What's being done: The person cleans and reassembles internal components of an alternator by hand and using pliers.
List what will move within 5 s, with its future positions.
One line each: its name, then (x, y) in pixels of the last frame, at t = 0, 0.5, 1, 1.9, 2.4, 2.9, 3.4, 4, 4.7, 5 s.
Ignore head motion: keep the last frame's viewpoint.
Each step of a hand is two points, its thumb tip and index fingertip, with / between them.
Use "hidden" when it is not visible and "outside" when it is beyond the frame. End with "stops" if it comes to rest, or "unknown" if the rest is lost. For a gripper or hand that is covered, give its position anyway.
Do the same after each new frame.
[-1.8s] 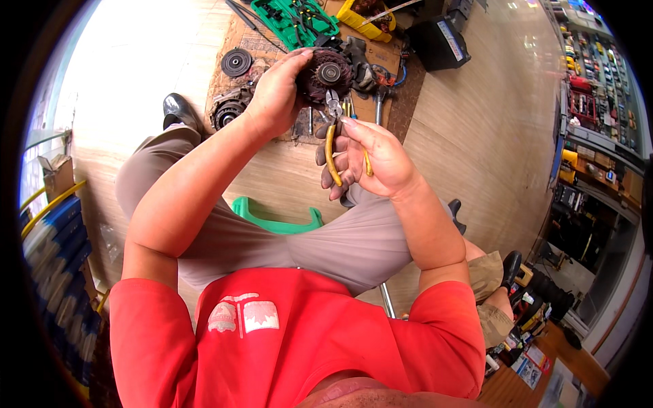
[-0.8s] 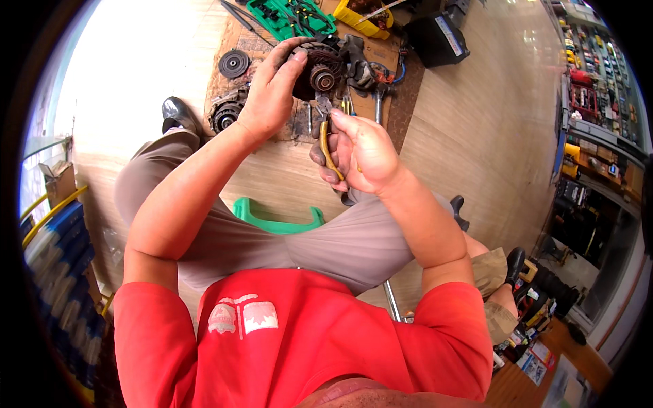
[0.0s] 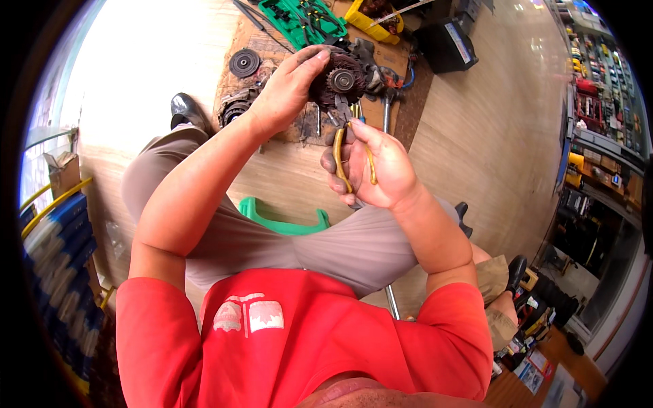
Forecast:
copper-wound armature rotor: (336, 79) (336, 82) (338, 84) (327, 75) (330, 83) (331, 86) (326, 91) (331, 95) (323, 84) (330, 92)
yellow-handled cutting pliers: (348, 137) (344, 140) (348, 142) (378, 108) (371, 108) (369, 110) (363, 114) (376, 110) (376, 103) (359, 108)
left hand: (325, 55)/(334, 49) (321, 53)/(334, 55) (331, 59)/(339, 54) (309, 46)/(324, 52) (319, 54)/(326, 61) (325, 60)/(325, 65) (325, 68)/(319, 68) (322, 64)/(333, 74) (307, 55)/(322, 63) (324, 64)/(330, 70)
right hand: (357, 120)/(331, 141) (354, 126)/(320, 141) (357, 124)/(330, 143) (367, 120)/(363, 114) (371, 123)/(380, 95) (372, 124)/(381, 96) (374, 124)/(375, 102) (378, 117)/(377, 99) (368, 108)/(373, 91) (356, 112)/(358, 96)

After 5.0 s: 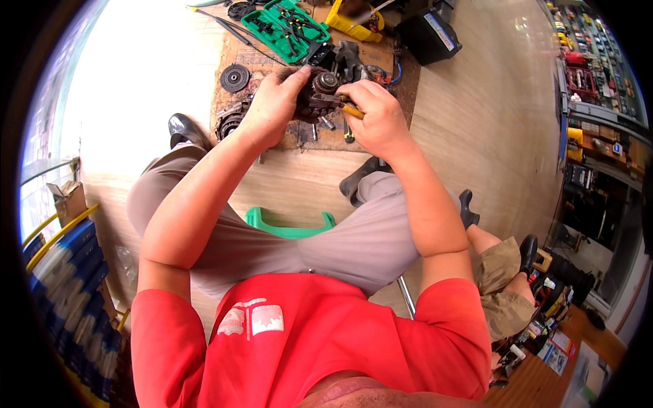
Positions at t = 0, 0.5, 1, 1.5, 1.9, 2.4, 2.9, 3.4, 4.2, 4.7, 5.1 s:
copper-wound armature rotor: (317, 94) (316, 95) (314, 87) (314, 91) (313, 93) (320, 99) (325, 104) (326, 98) (329, 102) (326, 98) (323, 102)
yellow-handled cutting pliers: (346, 105) (339, 105) (358, 92) (359, 100) (364, 103) (363, 98) (361, 96) (368, 92) (364, 91) (382, 96) (371, 105)
left hand: (307, 68)/(315, 73) (306, 71)/(311, 72) (295, 66)/(315, 71) (295, 68)/(316, 71) (292, 71)/(319, 74) (303, 76)/(324, 76) (307, 80)/(324, 80) (308, 76)/(326, 76) (314, 75)/(326, 76) (309, 72)/(331, 74) (313, 74)/(327, 81)
right hand: (344, 110)/(343, 94) (339, 110)/(341, 94) (346, 93)/(351, 83) (346, 97)/(350, 84) (342, 104)/(353, 87) (335, 110)/(354, 89) (335, 111)/(350, 89) (348, 97)/(356, 86) (348, 98)/(354, 85) (368, 106)/(380, 77) (373, 116)/(370, 90)

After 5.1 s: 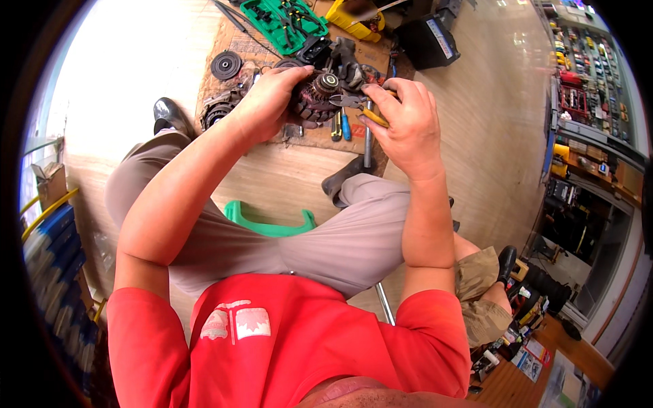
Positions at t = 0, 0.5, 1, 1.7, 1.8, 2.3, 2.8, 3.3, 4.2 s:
copper-wound armature rotor: (317, 99) (307, 108) (297, 114) (295, 114) (295, 115) (293, 117) (289, 123) (283, 127) (308, 100)
yellow-handled cutting pliers: (367, 107) (354, 106) (343, 108) (342, 109) (340, 110) (337, 111) (331, 117) (322, 123) (350, 98)
left hand: (311, 68)/(324, 77) (307, 77)/(317, 92) (295, 80)/(304, 99) (296, 82)/(299, 94) (295, 83)/(298, 94) (294, 80)/(298, 99) (293, 92)/(293, 103) (292, 94)/(292, 108) (303, 72)/(304, 80)
right hand: (368, 118)/(369, 91) (366, 111)/(355, 96) (354, 111)/(343, 99) (353, 113)/(344, 102) (353, 113)/(344, 102) (348, 114)/(341, 104) (342, 120)/(336, 112) (339, 123)/(338, 120) (336, 98)/(349, 81)

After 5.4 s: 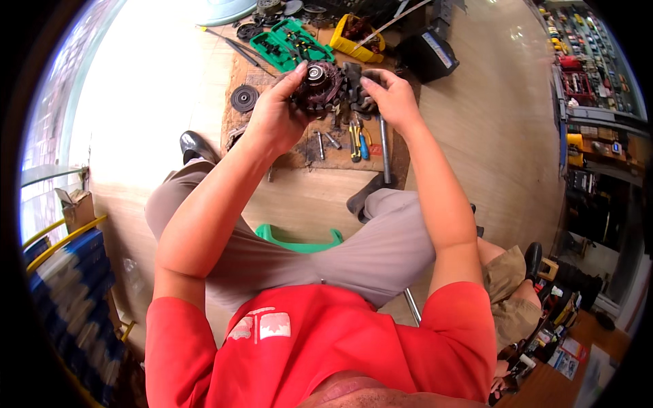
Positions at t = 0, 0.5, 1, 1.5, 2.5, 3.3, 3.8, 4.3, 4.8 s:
copper-wound armature rotor: (316, 88) (334, 91) (326, 89) (318, 87) (305, 92) (322, 107) (326, 117) (323, 130) (328, 130)
left hand: (299, 66)/(317, 67) (334, 85)/(336, 73) (325, 82)/(323, 67) (312, 79)/(317, 67) (273, 64)/(310, 66) (294, 77)/(331, 78) (307, 85)/(336, 94) (316, 98)/(342, 109) (320, 99)/(351, 112)
right hand: (362, 83)/(362, 78) (354, 114)/(361, 103) (343, 123)/(348, 113) (343, 119)/(348, 115) (390, 101)/(395, 89) (359, 123)/(358, 120) (356, 126)/(353, 124) (362, 126)/(369, 124) (370, 121)/(382, 124)

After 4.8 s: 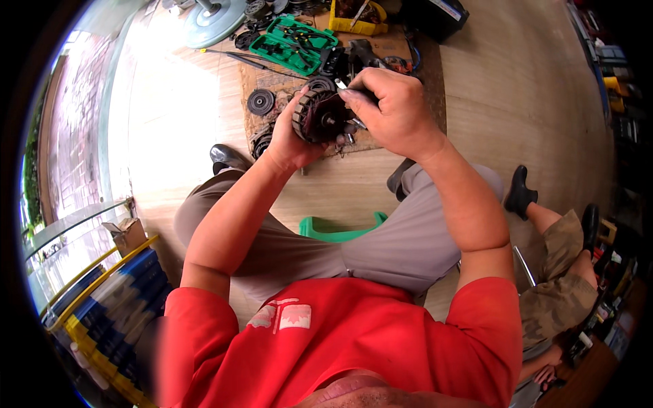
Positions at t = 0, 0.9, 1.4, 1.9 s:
left hand: (303, 88)/(339, 92) (299, 89)/(326, 87) (317, 105)/(318, 88) (314, 95)/(327, 91)
right hand: (345, 97)/(362, 96) (332, 108)/(338, 114) (330, 123)/(334, 119) (329, 106)/(327, 110)

